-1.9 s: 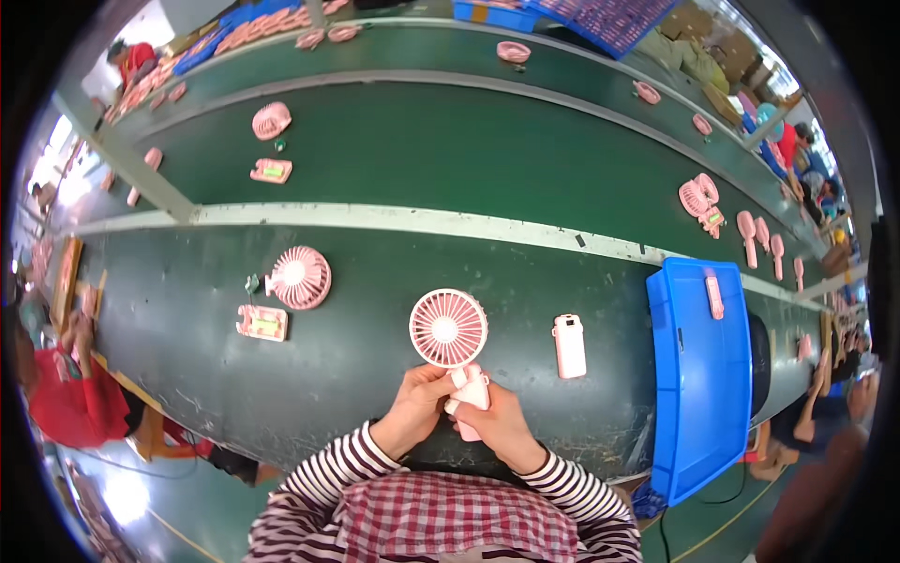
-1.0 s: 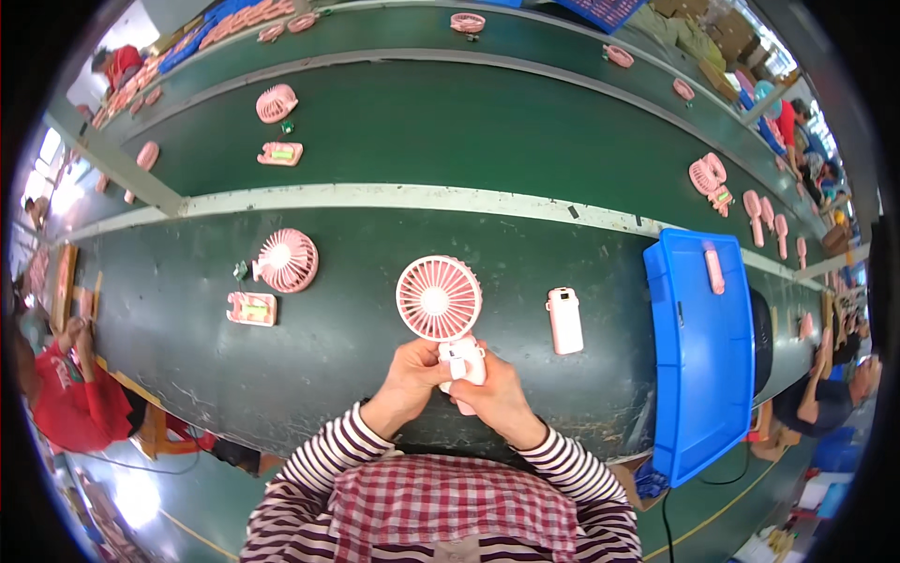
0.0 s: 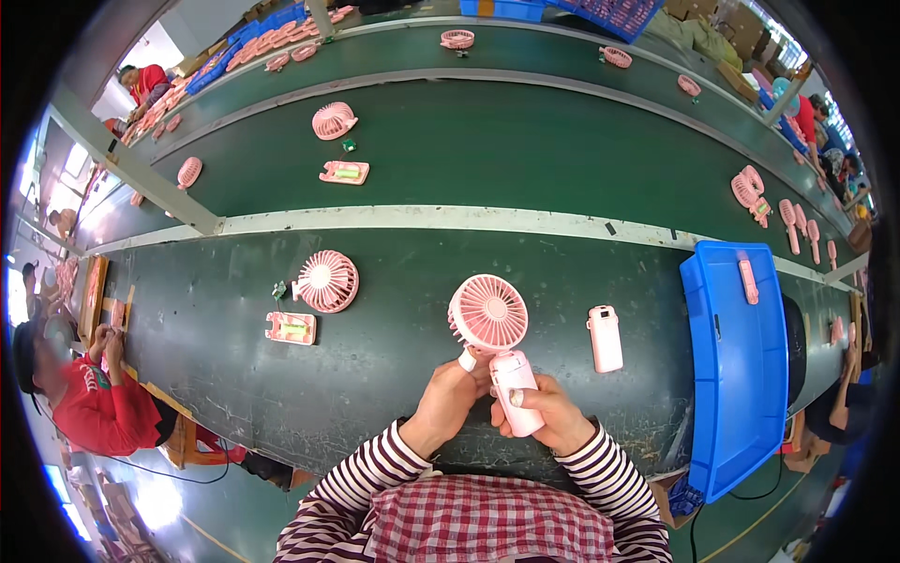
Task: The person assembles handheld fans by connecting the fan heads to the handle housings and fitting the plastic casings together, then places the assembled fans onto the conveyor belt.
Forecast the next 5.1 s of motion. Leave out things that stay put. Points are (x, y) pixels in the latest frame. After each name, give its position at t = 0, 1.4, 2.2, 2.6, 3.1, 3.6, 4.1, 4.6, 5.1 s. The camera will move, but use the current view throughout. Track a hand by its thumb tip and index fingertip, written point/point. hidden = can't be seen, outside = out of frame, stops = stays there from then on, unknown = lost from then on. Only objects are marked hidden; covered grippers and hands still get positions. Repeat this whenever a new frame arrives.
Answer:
pink round fan head: (488, 312) (488, 309) (497, 346) (504, 362) (475, 316) (464, 319) (424, 317) (433, 311) (476, 338)
pink handle housing with green battery: hidden (501, 393) (483, 430) (483, 440) (472, 400) (463, 401) (447, 400) (432, 405) (407, 398)
pink handle cover: (516, 393) (503, 396) (483, 433) (482, 440) (453, 395) (443, 398) (464, 353) (428, 369) (428, 369)
left hand: (474, 352)/(504, 351) (477, 367)/(497, 350) (492, 424)/(509, 393) (492, 450)/(514, 412) (483, 405)/(487, 362) (474, 407)/(479, 362) (446, 388)/(463, 370) (442, 399)/(454, 374) (426, 384)/(427, 359)
right hand: (513, 394)/(497, 391) (509, 380)/(492, 383) (524, 299)/(516, 278) (526, 295)/(502, 323) (496, 339)/(511, 322) (462, 391)/(466, 375) (500, 349)/(529, 320) (451, 335)/(455, 306) (496, 363)/(478, 347)

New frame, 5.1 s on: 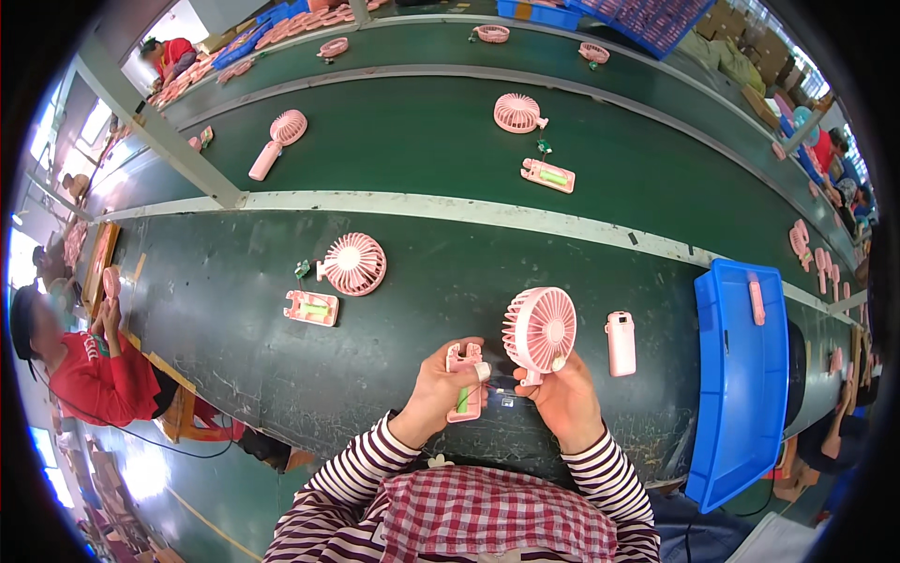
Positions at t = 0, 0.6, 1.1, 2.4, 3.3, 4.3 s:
pink round fan head: (540, 328) (508, 328) (495, 324) (471, 322) (471, 333) (467, 337)
pink handle housing with green battery: (463, 383) (470, 400) (469, 401) (465, 402) (462, 417) (459, 421)
left hand: (484, 369)/(483, 345) (483, 393)/(488, 368) (485, 376)/(486, 365) (460, 366)/(479, 365) (453, 366)/(477, 373) (448, 372)/(468, 383)
right hand: (559, 352)/(540, 336) (519, 354)/(517, 327) (497, 354)/(500, 334) (483, 405)/(485, 398) (488, 397)/(489, 386) (485, 401)/(477, 387)

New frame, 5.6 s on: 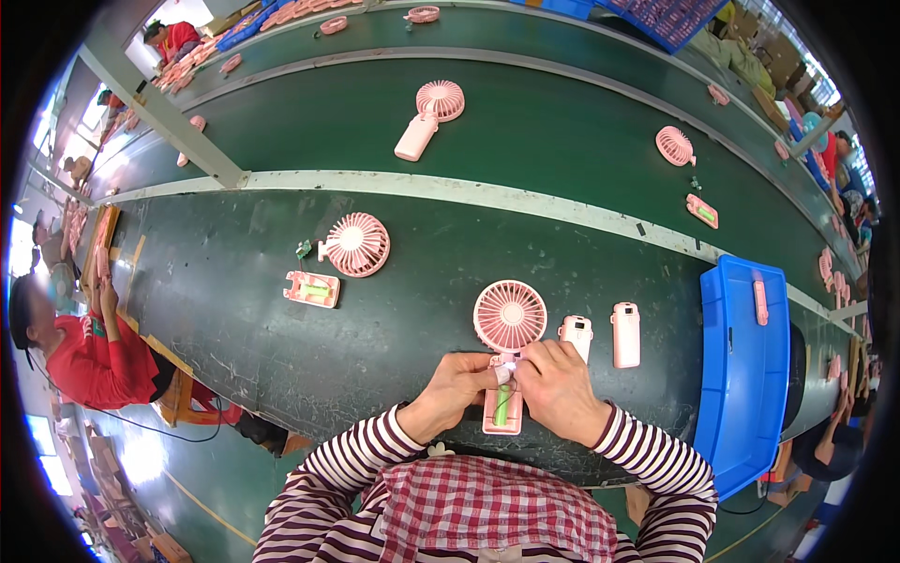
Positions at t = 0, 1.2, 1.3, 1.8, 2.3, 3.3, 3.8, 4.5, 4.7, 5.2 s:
pink round fan head: (509, 315) (497, 298) (492, 292) (478, 289) (483, 300) stops
pink handle housing with green battery: (503, 398) (505, 379) (505, 372) (500, 361) (496, 367) (498, 382) (499, 379) (486, 374) hidden hidden
pink handle cover: (575, 341) (575, 341) (575, 341) (575, 341) (575, 341) (545, 333) (542, 332) (487, 368) stops
left hand: (506, 368)/(515, 368) (501, 350)/(510, 347) (498, 343)/(509, 337) (494, 336)/(502, 328) (494, 345)/(498, 335) (494, 348)/(500, 352) (496, 349)/(504, 351) (478, 325)/(502, 343) (474, 322)/(500, 340) (484, 336)/(499, 347)
right hand: (524, 383)/(525, 372) (529, 370)/(529, 355) (527, 374)/(537, 355) (513, 356)/(518, 349) (505, 343)/(514, 319) (557, 367)/(581, 329) (555, 365)/(570, 333) (504, 402)/(523, 357) (498, 399)/(514, 356) (489, 401)/(508, 358)

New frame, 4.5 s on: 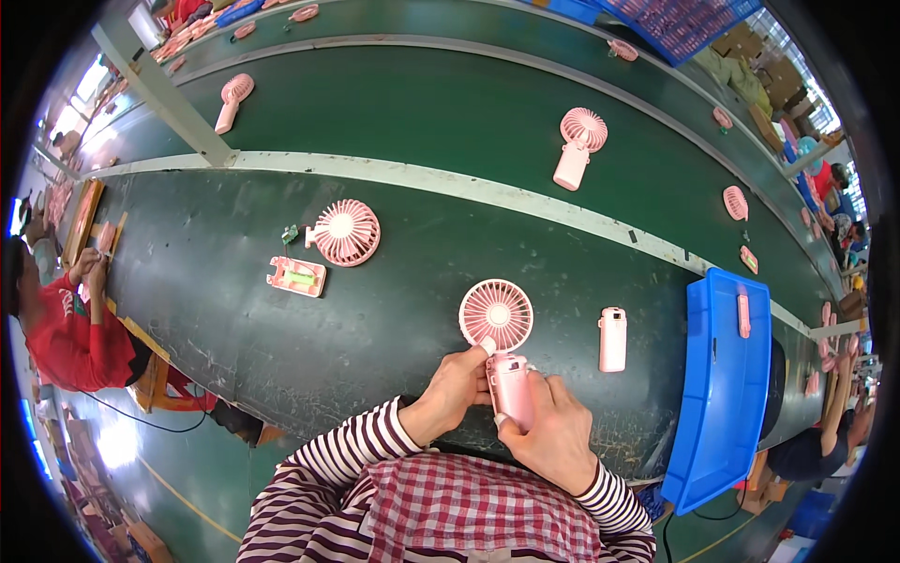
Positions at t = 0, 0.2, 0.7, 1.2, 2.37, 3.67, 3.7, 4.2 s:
pink round fan head: (495, 315) (490, 314) (488, 313) (481, 311) (479, 303) (460, 292) (464, 296) (475, 235)
pink handle cover: (510, 390) (504, 388) (502, 391) (496, 394) (490, 392) (480, 376) (482, 380) (478, 331)
left hand: (488, 341)/(508, 359) (484, 338)/(507, 356) (494, 352)/(505, 363) (495, 356)/(500, 362) (481, 357)/(490, 356) (480, 373)/(489, 352) (480, 374)/(489, 353) (459, 309)/(475, 301)
right hand: (514, 418)/(534, 374) (507, 416)/(525, 373) (498, 418)/(518, 375) (483, 435)/(515, 385) (480, 397)/(478, 390) (470, 394)/(472, 377) (470, 395)/(471, 377) (481, 346)/(475, 332)

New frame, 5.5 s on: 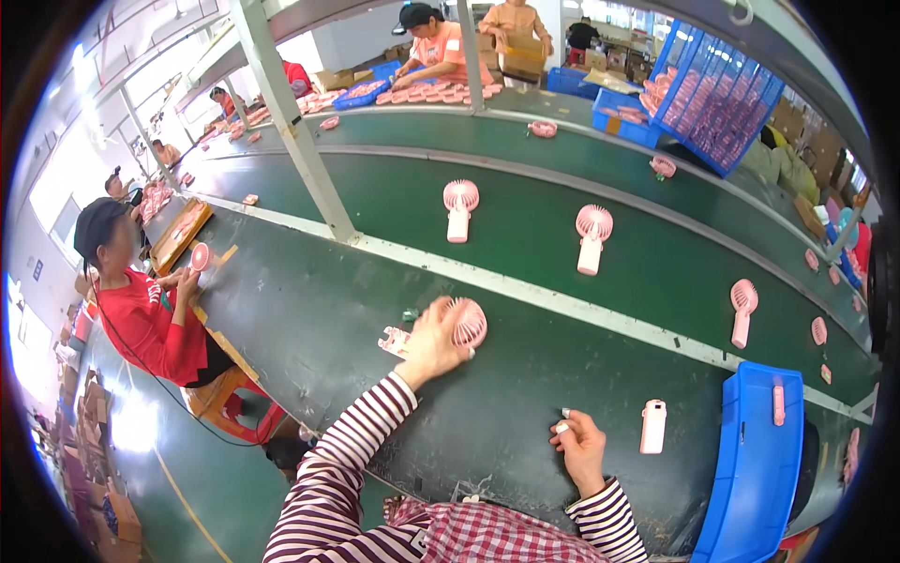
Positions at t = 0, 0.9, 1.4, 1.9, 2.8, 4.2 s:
pink round fan head: (465, 324) (570, 408) (604, 331) (603, 318) (619, 347) (614, 370)
pink handle housing with green battery: (397, 342) (509, 368) (511, 385) (520, 369) (560, 404) (547, 416)
left hand: (468, 349)/(462, 300) (507, 376)/(513, 346) (527, 371)/(535, 377) (532, 354)/(540, 361) (573, 384)/(583, 387) (567, 412)/(578, 414)
right hand: (562, 428)/(564, 413) (575, 427)/(612, 388) (626, 344)/(639, 327) (623, 340)/(625, 324) (619, 356)/(617, 342) (597, 420)/(597, 413)

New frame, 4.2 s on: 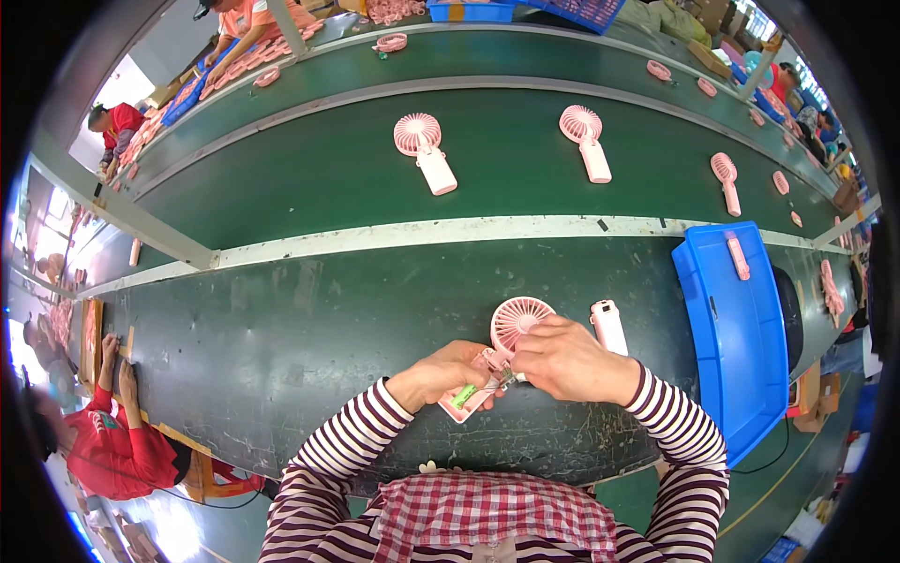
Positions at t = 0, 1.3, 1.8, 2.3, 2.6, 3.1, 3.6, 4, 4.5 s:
pink round fan head: (522, 325) (483, 295) (490, 299) (490, 298) (492, 299) (489, 298) stops
pink handle housing with green battery: (470, 390) (498, 370) (494, 375) stops
left hand: (491, 377)/(507, 371) (479, 330)/(500, 334) (476, 329)/(498, 334) (479, 327)/(501, 334) (479, 330)/(496, 338) (476, 325)/(496, 336) (491, 352)/(500, 352) stops
right hand: (529, 378)/(526, 371) (518, 347)/(516, 338) (515, 345)/(514, 337) (518, 345)/(513, 337) (518, 349)/(511, 339) (511, 361)/(505, 344) (505, 365)/(502, 346) (507, 367)/(505, 351) (505, 368)/(504, 354)

